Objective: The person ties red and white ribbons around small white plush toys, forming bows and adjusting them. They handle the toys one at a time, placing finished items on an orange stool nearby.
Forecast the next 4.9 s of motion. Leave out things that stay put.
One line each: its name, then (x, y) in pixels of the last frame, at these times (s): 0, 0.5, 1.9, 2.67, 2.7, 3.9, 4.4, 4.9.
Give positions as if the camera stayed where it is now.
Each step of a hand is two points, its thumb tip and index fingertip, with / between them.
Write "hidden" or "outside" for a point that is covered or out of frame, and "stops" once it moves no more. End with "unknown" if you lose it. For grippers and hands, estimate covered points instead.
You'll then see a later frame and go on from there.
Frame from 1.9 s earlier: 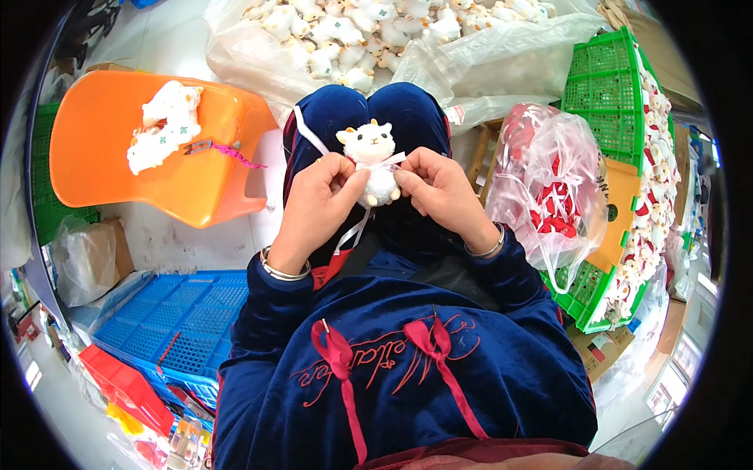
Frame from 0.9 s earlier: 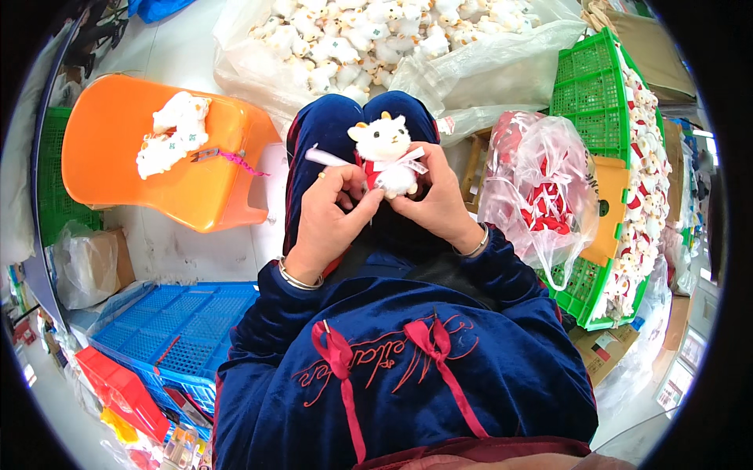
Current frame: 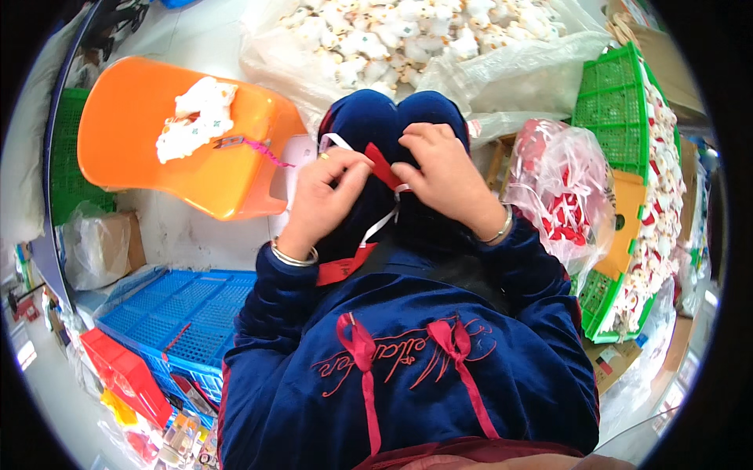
white plush toy with hanging loop: (215, 110) (224, 98) (410, 206) (425, 184) (425, 185) (401, 175) (394, 184) (399, 157)
red cape with white ribbon ties: (380, 166) (396, 152) (433, 169) hidden hidden (449, 153) (369, 191) (370, 160)
left hand: (356, 167)/(361, 164) (233, 103)/(213, 98) (398, 231)/(411, 180) (395, 167)/(395, 164) (398, 169)/(396, 165) (404, 178)/(393, 175) (397, 191)/(372, 190) (401, 160)/(396, 148)
right hand: (402, 168)/(407, 147) (391, 157)/(400, 155) (421, 189)/(409, 169) (428, 206)/(415, 142) (426, 205)/(415, 140) (425, 167)/(423, 161) (414, 177)/(418, 175) (422, 165)/(422, 162)

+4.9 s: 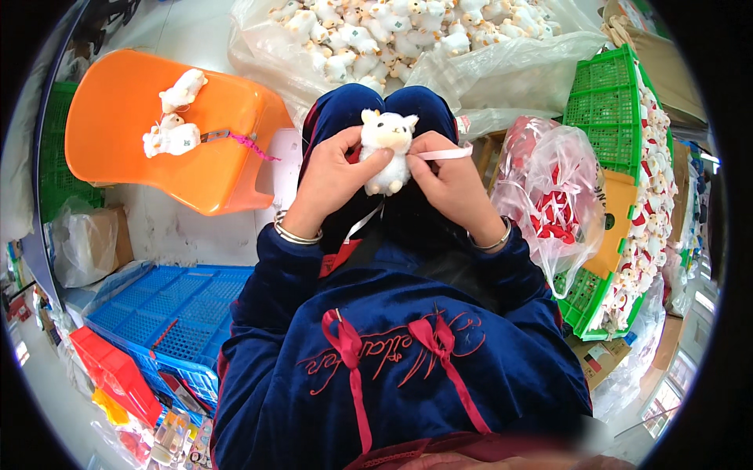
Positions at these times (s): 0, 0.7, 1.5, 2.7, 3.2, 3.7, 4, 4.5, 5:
white plush toy with hanging loop: (385, 152) (381, 153) (387, 151) (381, 155) (378, 157) (374, 157) (369, 166) (383, 170) (390, 177)
red cape with white ribbon ties: (355, 154) (363, 154) (399, 149) (385, 145) (382, 148) (371, 138) hidden hidden hidden
left hand: (387, 154)/(382, 142) (380, 160)/(361, 157) (386, 156)/(363, 158) (378, 151)/(369, 147) (373, 157)/(369, 151) (376, 144)/(366, 155) (385, 117)/(379, 138) (413, 116)/(419, 135) (401, 123)/(425, 122)
right hand: (408, 160)/(409, 157) (401, 151)/(402, 146) (401, 158)/(406, 153) (394, 156)/(396, 146) (387, 162)/(391, 148) (385, 160)/(386, 156) (376, 164)/(379, 159) (397, 152)/(397, 146) (403, 146)/(400, 142)

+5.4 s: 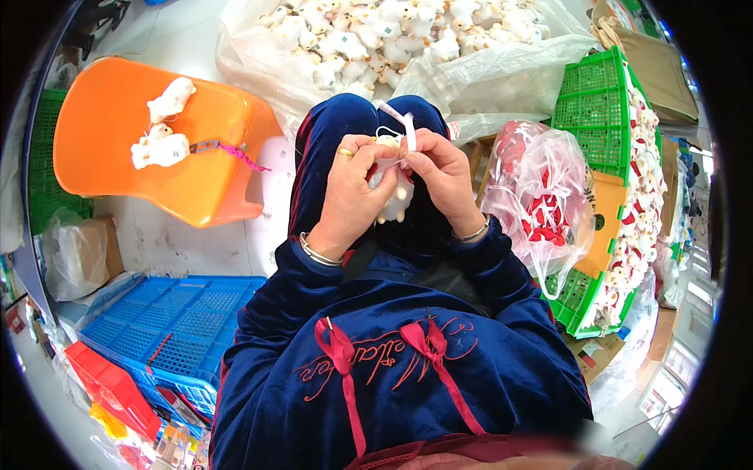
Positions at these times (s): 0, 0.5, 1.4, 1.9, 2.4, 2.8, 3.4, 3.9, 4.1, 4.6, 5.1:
red cape with white ribbon ties: (402, 147) (408, 167) (394, 164) (393, 162) (402, 164) (402, 166) (409, 169) (385, 174) (386, 172) (385, 165) (391, 172)
left hand: (393, 169)/(391, 152) (394, 167)/(394, 161) (383, 155)/(387, 157) (382, 161)/(386, 152) (385, 168)/(390, 156) (386, 164)/(389, 151) (389, 170)/(394, 160) (381, 158)/(382, 151) (382, 158)/(383, 152) (388, 173)/(387, 165) (388, 176)/(382, 173)
right hand: (406, 155)/(401, 153) (396, 151)/(394, 153) (412, 174)/(416, 170) (404, 164)/(404, 179) (406, 163)/(410, 171) (404, 135)/(412, 141) (396, 126)/(412, 135) (404, 179)/(406, 175) (397, 182)/(400, 177) (392, 162)/(399, 154) (397, 168)/(394, 162)

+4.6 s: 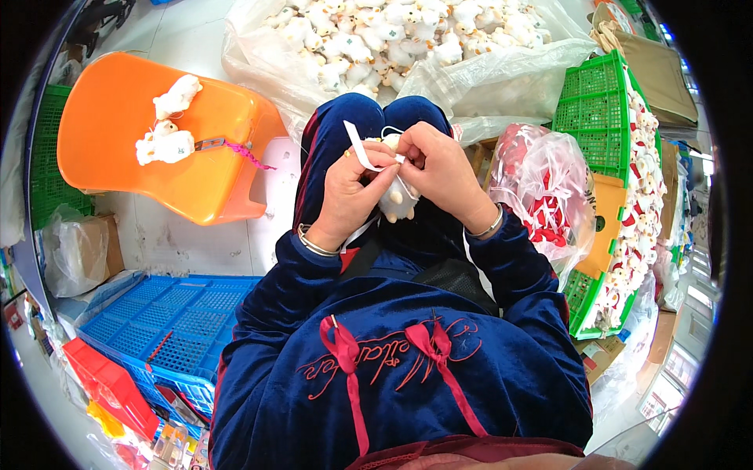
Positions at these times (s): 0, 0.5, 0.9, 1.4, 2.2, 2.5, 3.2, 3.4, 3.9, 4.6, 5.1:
red cape with white ribbon ties: (391, 164) (397, 171) (399, 170) (401, 173) (396, 172) (377, 187) (379, 170) (379, 170) (379, 174) (388, 172) (392, 171)
left hand: (394, 172)/(393, 164) (393, 175)/(388, 171) (387, 183)/(381, 180) (371, 189)/(369, 185) (366, 183)/(363, 180) (388, 185)/(387, 179) (375, 154)/(378, 151) (387, 152)/(389, 150) (370, 193)/(374, 197) (386, 178)/(381, 172) (388, 179)/(389, 181)
right hand: (398, 161)/(405, 153) (403, 167)/(400, 161) (421, 165)/(426, 160) (431, 156)/(425, 163) (385, 178)/(396, 164) (387, 176)/(389, 165) (394, 171)/(386, 162) (391, 171)/(391, 165) (390, 168)/(395, 164) stops

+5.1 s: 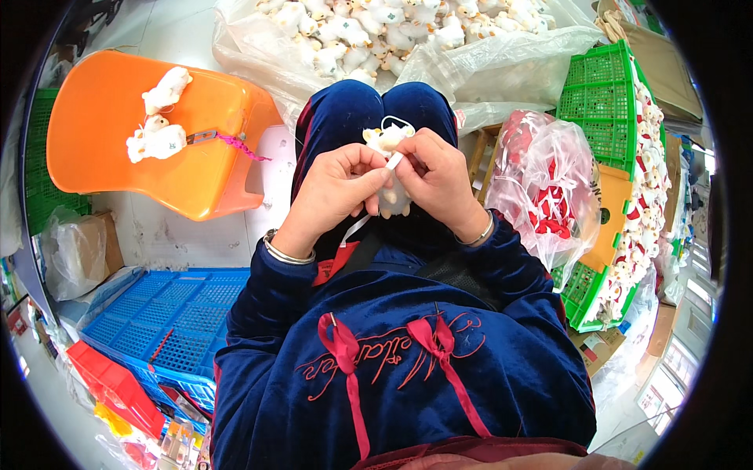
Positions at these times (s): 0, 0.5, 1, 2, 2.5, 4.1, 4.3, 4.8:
white plush toy with hanging loop: (392, 174) (394, 173) (400, 174) (410, 175) stops
red cape with white ribbon ties: (393, 162) (398, 159) (406, 156) (414, 165) stops
left hand: (389, 171)/(389, 173) (396, 168)/(393, 168) (402, 155)/(403, 155) (413, 151)/(421, 144) (413, 150)/(421, 144) (406, 160)/(412, 154) stops
right hand: (396, 159)/(400, 155) (402, 163)/(403, 161) (410, 147)/(408, 151) (421, 144)/(419, 148) (418, 145)/(415, 149) (433, 152)/(432, 143) (422, 161)/(427, 159) (510, 99)/(493, 112)

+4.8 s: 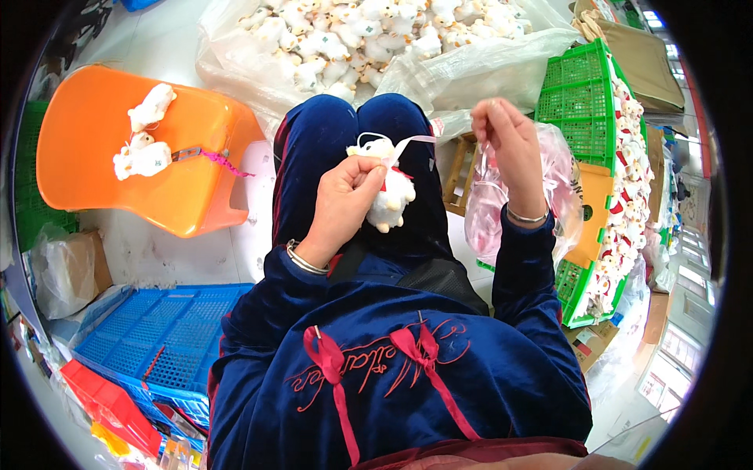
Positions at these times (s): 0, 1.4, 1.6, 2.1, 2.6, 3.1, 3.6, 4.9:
left hand: (382, 170)/(387, 167) (382, 170)/(387, 167) (380, 173)/(384, 168) (381, 179)/(381, 173) (384, 189)/(383, 183) (383, 189)/(383, 183) (381, 187)/(383, 178) (379, 184)/(381, 175)
right hand: (485, 105)/(468, 118) (430, 177)/(413, 188) (429, 148)/(410, 165) (407, 150)/(403, 155) (423, 125)/(426, 118) (404, 172)/(401, 164) stops

